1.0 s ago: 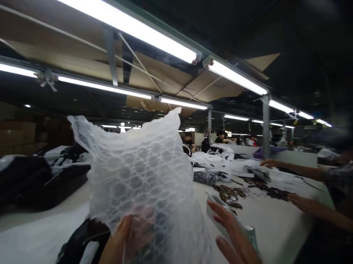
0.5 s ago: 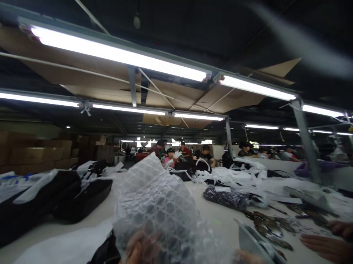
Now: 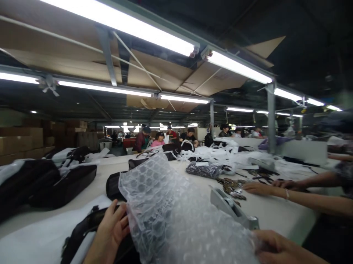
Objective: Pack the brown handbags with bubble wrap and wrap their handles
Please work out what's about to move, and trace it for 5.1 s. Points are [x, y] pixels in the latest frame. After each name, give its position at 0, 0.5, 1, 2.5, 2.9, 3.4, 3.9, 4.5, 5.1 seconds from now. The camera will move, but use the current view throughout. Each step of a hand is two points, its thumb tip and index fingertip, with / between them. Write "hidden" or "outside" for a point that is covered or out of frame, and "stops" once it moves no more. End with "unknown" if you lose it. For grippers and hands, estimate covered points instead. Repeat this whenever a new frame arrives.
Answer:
clear bubble wrap sheet: [179, 216] [184, 236] [147, 224] [122, 230] [143, 240] [138, 233] [142, 230] [140, 234] [141, 236]
left hand: [131, 202]/[118, 196] [177, 216]/[191, 192] [189, 213]/[189, 220] [174, 218]/[173, 224] [158, 196]/[156, 202] [201, 237]/[216, 233] [188, 237]/[189, 232] [185, 248]/[183, 247] [179, 251]/[179, 250]
right hand: [263, 263]/[252, 260] [248, 257]/[243, 252] [222, 255]/[216, 238] [226, 257]/[234, 260] outside/[226, 263] [217, 251]/outside [223, 239]/[235, 258] [222, 243]/outside outside

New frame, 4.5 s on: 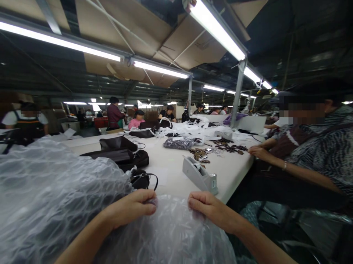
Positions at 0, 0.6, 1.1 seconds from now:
left hand: [154, 211]/[153, 210] [149, 215]/[148, 214] [144, 213]/[157, 205]
right hand: [186, 200]/[196, 213] [191, 218]/[191, 218] [190, 219]/[193, 222]

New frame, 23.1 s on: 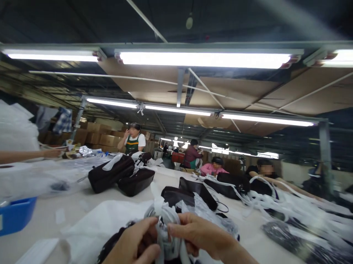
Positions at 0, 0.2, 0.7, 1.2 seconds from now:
dark brown handbag: [141, 248] [141, 248] [155, 249] [151, 255]
coiled strap in white wrapping: [165, 229] [163, 225] [148, 225] [146, 229]
right hand: [165, 229]/[169, 240] [162, 242]/[166, 243] [182, 252]/[175, 210] [177, 236]/[169, 222]

